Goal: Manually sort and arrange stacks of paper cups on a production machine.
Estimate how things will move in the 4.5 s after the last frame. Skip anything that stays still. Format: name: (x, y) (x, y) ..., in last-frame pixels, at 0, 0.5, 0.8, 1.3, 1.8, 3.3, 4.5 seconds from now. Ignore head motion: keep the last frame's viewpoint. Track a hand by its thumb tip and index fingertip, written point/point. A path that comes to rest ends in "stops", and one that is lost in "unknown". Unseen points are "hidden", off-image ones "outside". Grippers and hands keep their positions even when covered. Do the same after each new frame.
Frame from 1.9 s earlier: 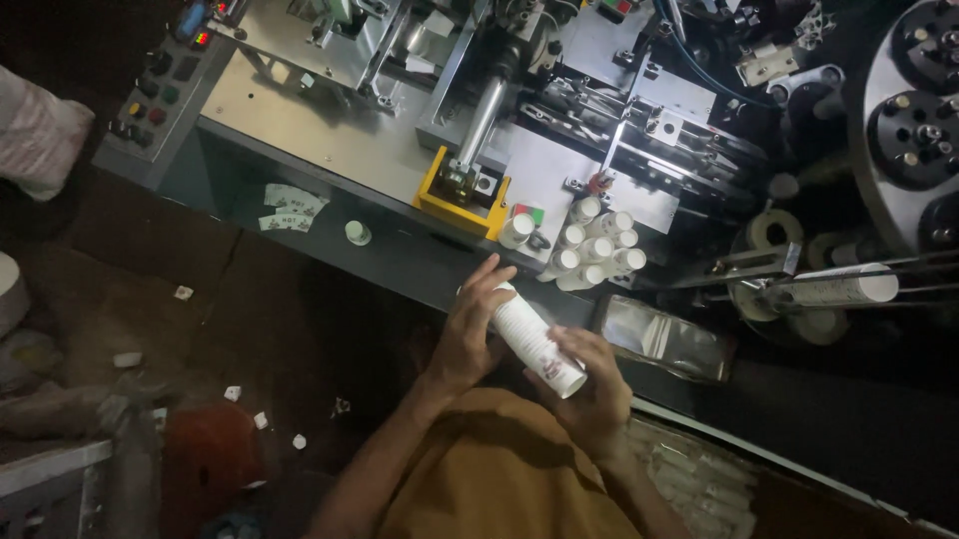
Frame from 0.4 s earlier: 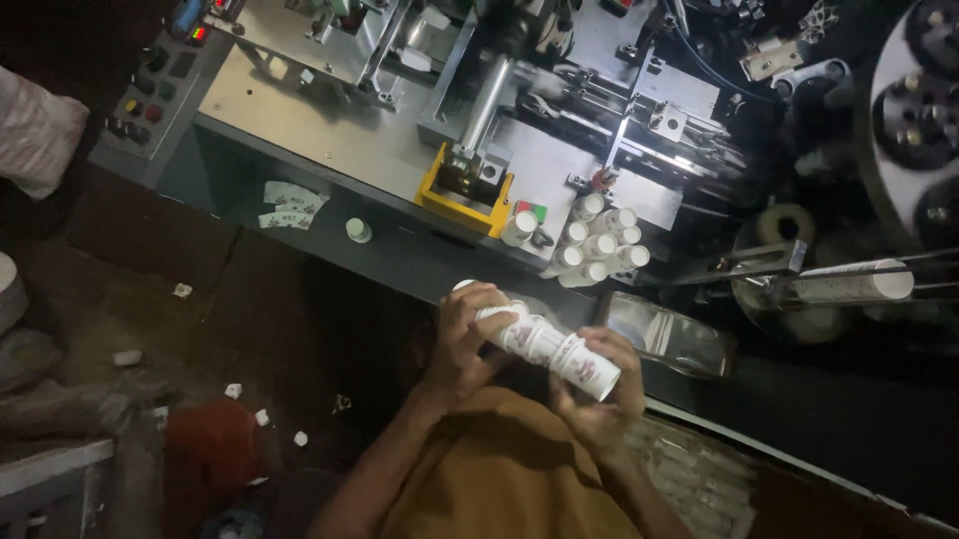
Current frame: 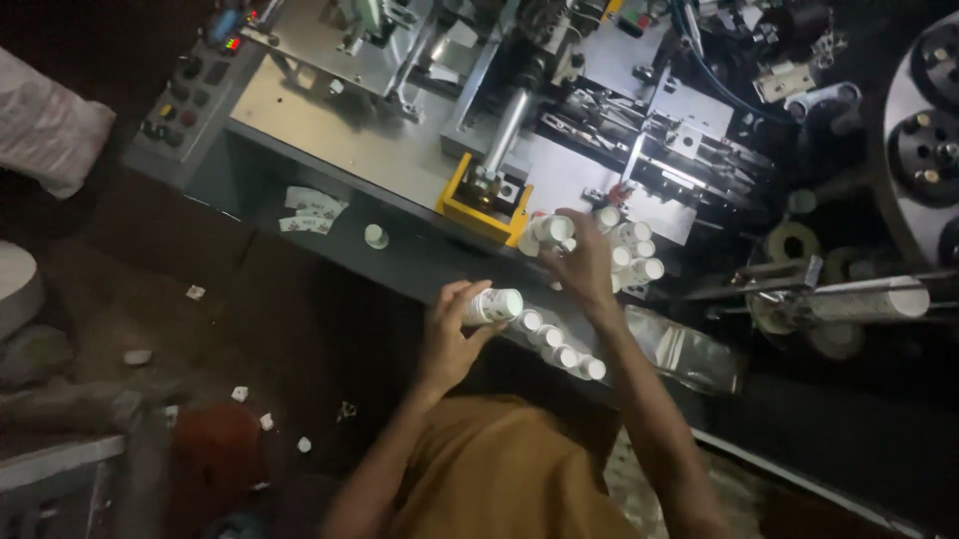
stack of printed paper cups: (491, 307) (530, 322) (543, 327) (550, 337) (552, 336) (564, 332) (525, 338)
left hand: (503, 327)/(484, 285) (522, 337)/(520, 293) (546, 337)/(535, 297) (549, 361)/(548, 318) (542, 362)/(539, 311) (559, 352)/(558, 310) (528, 358)/(520, 324)
right hand: (547, 241)/(566, 215) (536, 355)/(537, 302) (551, 366)/(569, 326) (563, 369)/(583, 333) (563, 353)/(581, 319) (568, 355)/(580, 317) (567, 309)/(567, 285)

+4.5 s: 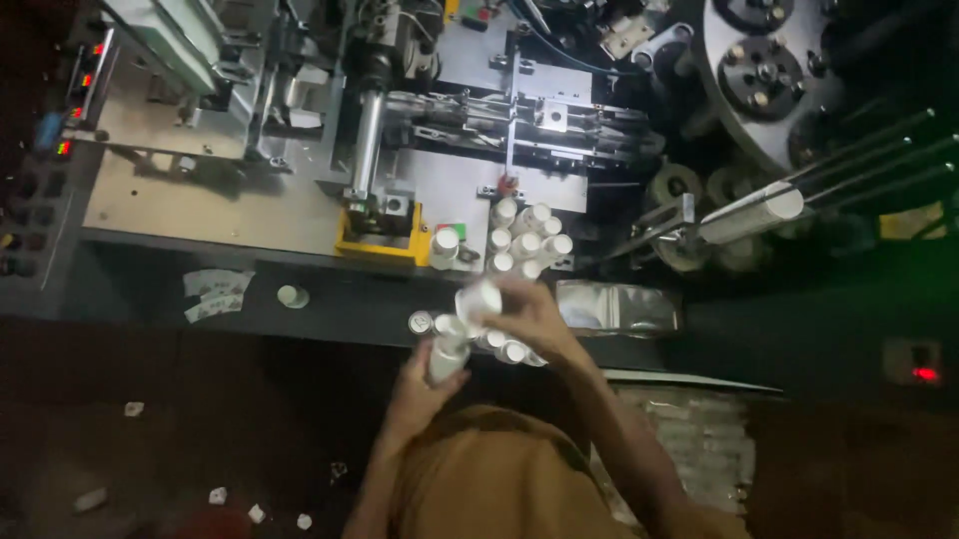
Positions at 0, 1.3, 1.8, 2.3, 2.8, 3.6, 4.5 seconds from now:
stack of printed paper cups: (450, 353) (550, 249) (558, 246) (564, 284) (561, 335) (581, 270) (572, 262)
left hand: (462, 371)/(446, 339) (508, 386)/(493, 332) (500, 388)/(482, 336) (534, 335)/(512, 284) (524, 374)/(519, 328) (501, 370)/(492, 332) (506, 355)/(499, 313)
right hand: (476, 314)/(472, 290) (544, 277)/(565, 246) (545, 255)/(561, 235) (555, 298)/(553, 292) (539, 353)/(546, 331) (560, 274)/(586, 251) (555, 274)/(573, 251)

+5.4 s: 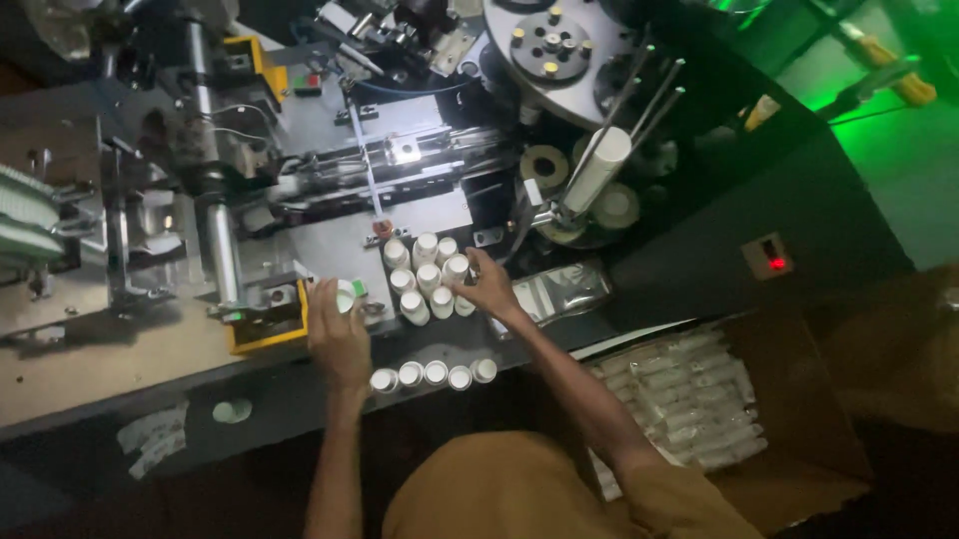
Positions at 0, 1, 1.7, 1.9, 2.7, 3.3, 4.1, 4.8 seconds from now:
long stack of white paper cups: (596, 171) (702, 18) (385, 397) (381, 402) (395, 403) (395, 398) (375, 420) (308, 421)
left hand: (361, 303)/(337, 278) (371, 341)/(310, 326) (303, 365)/(351, 332) (303, 374)/(347, 339) (330, 379)/(364, 350) (321, 395)/(343, 368) (406, 438)/(365, 410) (333, 435)/(287, 419)
right hand: (451, 283)/(467, 249) (632, 93)/(678, 47) (401, 443)/(411, 420) (403, 444)/(407, 413) (407, 448)/(408, 398) (417, 434)/(421, 383) (413, 425)/(393, 367) (334, 330)/(321, 292)

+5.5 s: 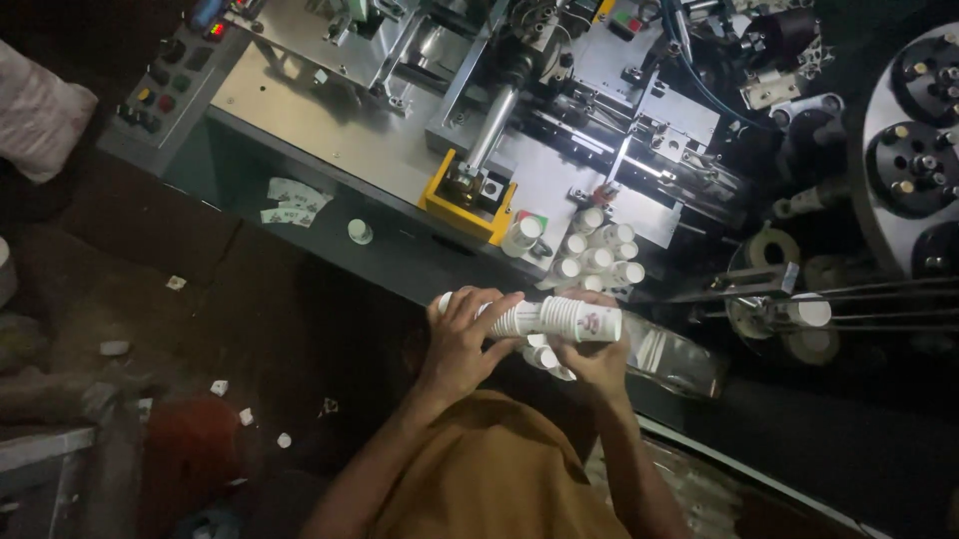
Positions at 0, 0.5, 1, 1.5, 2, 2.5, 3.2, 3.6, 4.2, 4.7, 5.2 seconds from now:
long stack of white paper cups: (532, 316) (477, 303) (524, 298) (531, 304) (480, 301) (529, 307) (519, 298) (477, 306) (614, 393) (634, 310) (626, 299)
left hand: (517, 345)/(516, 295) (485, 323)/(473, 278) (499, 326)/(491, 281) (505, 332)/(498, 289) (486, 318)/(474, 281) (518, 331)/(509, 282) (506, 327)/(493, 303) (470, 316)/(484, 295) (556, 374)/(586, 332) (573, 372)/(581, 323) (554, 283)/(524, 236)
right hand: (554, 335)/(577, 297) (529, 248)/(548, 212) (536, 315)/(549, 277) (536, 317)/(560, 279) (528, 250)/(546, 213) (556, 333)/(566, 283) (568, 296)/(589, 270) (539, 243)/(550, 213) (579, 389)/(597, 350) (617, 319)/(628, 305) (611, 311)/(642, 288)

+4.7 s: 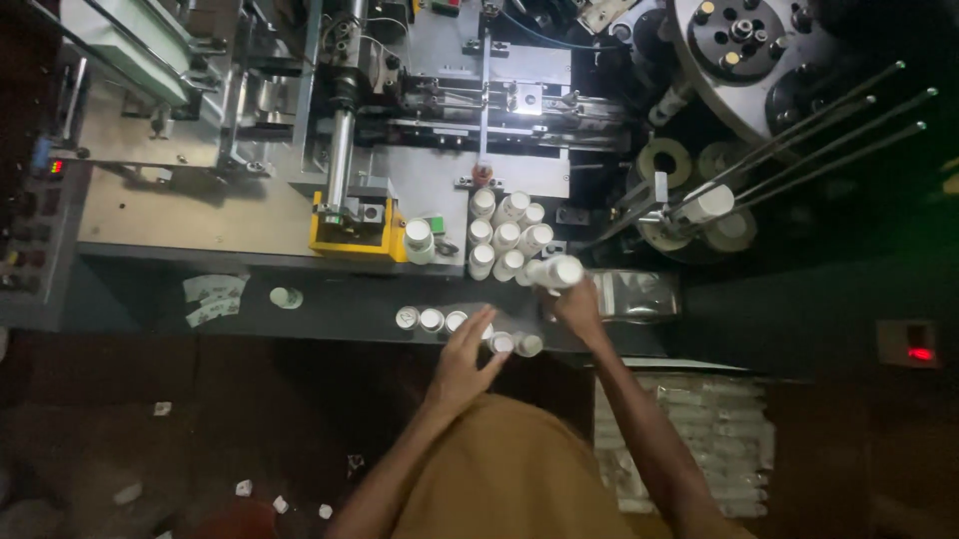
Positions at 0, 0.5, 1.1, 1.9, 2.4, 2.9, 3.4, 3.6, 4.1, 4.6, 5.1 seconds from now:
long stack of white paper cups: (551, 273) (539, 266) (577, 246) (539, 224) (534, 224) hidden hidden hidden hidden hidden hidden
short stack of paper cups: (420, 240) (420, 240) (425, 245) (396, 341) (345, 361) (241, 345) (275, 452) (256, 473) (303, 395) (342, 444) outside
single paper cup: (286, 298) (286, 298) (286, 298) (286, 298) (286, 298) (286, 298) (286, 298) (293, 308) (343, 369) (342, 413) outside
left hand: (505, 358)/(492, 309) (450, 283)/(400, 251) (437, 256)/(405, 235) (411, 350)/(375, 330) (360, 366)/(330, 353) (253, 344)/(223, 343) (268, 457)/(234, 453) (253, 478)/(212, 480) (299, 423)/(253, 401) (330, 530)/(278, 523) outside
right hand: (538, 288)/(545, 270) (529, 283)/(550, 249) (554, 262)/(578, 233) (533, 215)/(553, 198) (525, 219)/(540, 200) (473, 264)/(476, 246) (268, 319)/(265, 296) (290, 320)/(284, 298) (324, 403)/(299, 371) (347, 455)/(320, 422) outside

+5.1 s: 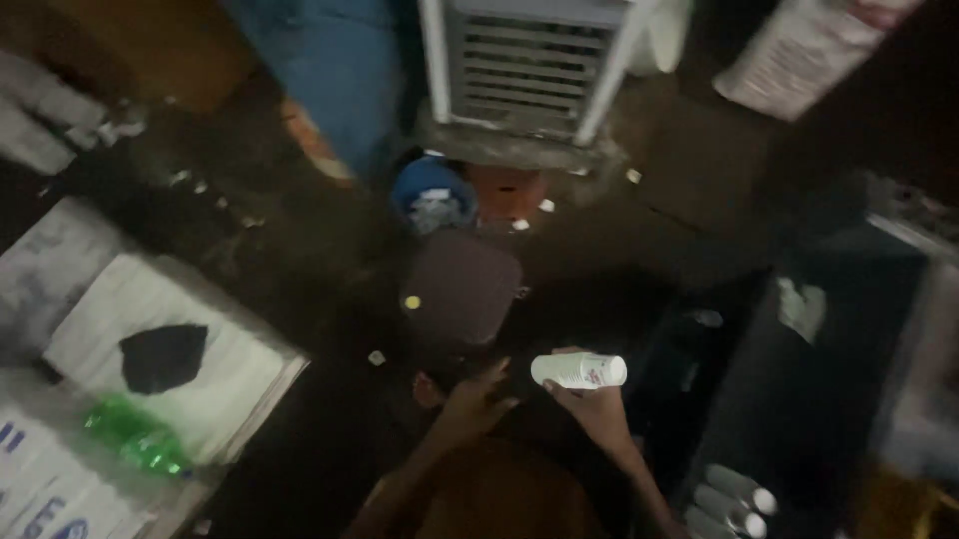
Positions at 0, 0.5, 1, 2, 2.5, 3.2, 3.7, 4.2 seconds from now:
short stack of paper cups: (578, 370) (395, 191) hidden hidden hidden hidden hidden hidden
single paper cup: (607, 370) (412, 182) hidden hidden hidden hidden hidden hidden
left hand: (516, 405)/(507, 359) (260, 480)/(258, 473) unknown
right hand: (547, 382)/(559, 352) (383, 243)/(388, 237) (300, 345)/(310, 343) outside outside unknown

